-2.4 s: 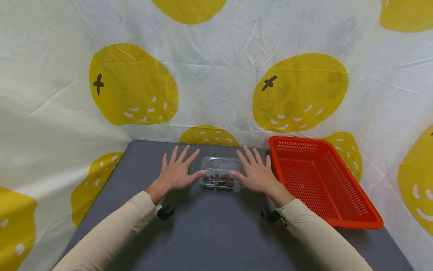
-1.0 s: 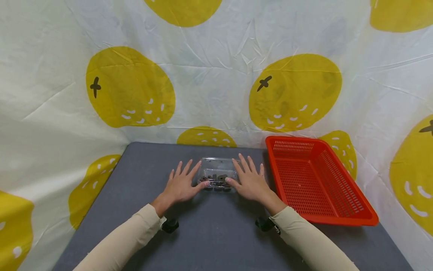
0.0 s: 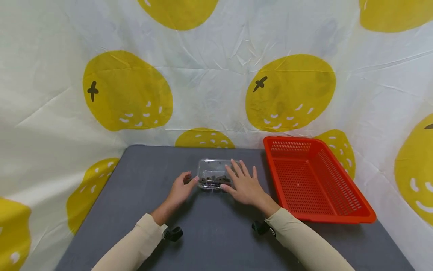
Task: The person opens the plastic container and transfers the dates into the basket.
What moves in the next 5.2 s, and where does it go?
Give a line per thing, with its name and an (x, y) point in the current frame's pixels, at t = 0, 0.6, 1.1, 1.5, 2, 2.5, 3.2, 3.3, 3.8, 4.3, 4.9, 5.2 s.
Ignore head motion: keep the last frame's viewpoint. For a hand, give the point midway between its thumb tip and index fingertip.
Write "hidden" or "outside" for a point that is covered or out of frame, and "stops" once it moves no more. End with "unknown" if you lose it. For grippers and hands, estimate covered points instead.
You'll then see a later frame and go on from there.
left hand: (198, 176) (199, 182) stops

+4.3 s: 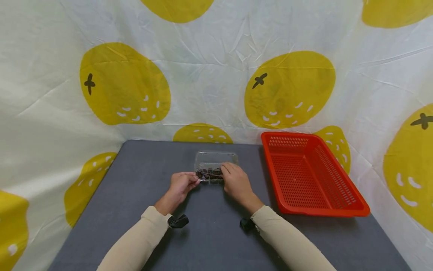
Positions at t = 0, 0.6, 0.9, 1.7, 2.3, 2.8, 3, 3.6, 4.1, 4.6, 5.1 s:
right hand: (226, 171) (230, 172) (235, 167) (237, 147) (238, 135) (242, 133) (241, 139) (239, 156) (236, 150) (228, 154) (222, 164)

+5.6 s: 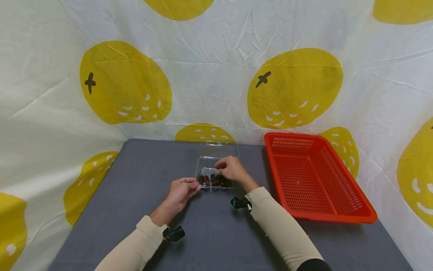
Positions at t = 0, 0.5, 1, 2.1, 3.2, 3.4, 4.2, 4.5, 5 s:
brown date: (207, 181) (207, 181) (207, 181) (207, 178) (205, 172) (207, 171) (224, 161) (230, 156) (242, 152)
right hand: (220, 169) (212, 174) (208, 177) (210, 182) (209, 173) (211, 171) (226, 160) (232, 155) (244, 151)

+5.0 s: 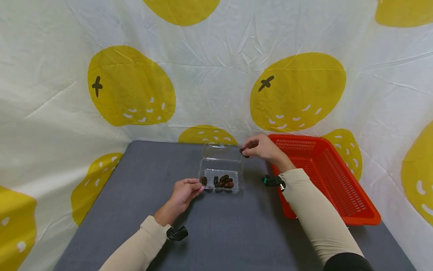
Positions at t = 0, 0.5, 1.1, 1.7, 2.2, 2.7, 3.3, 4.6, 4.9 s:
brown date: (244, 153) (258, 152) (268, 151) (279, 153) (283, 156) (284, 161) (283, 165) (282, 173) (282, 173)
right hand: (246, 152) (260, 151) (271, 150) (281, 151) (286, 154) (287, 157) (287, 162) (288, 164) (284, 159)

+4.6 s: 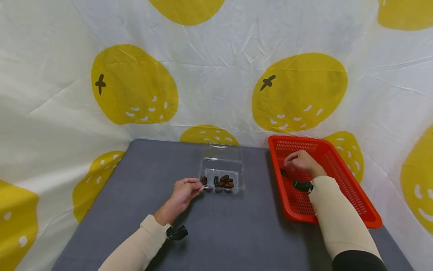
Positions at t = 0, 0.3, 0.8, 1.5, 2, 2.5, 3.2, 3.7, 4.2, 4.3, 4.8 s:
dark brown date: (216, 180) (216, 180) (216, 180) (216, 180) (216, 180) (216, 180) (216, 180) (213, 181) (212, 179) (212, 179) (213, 172)
right hand: (290, 165) (286, 159) (274, 152) (251, 153) (237, 162) (226, 171) (221, 178) (219, 181) (219, 181) (219, 181) (218, 175)

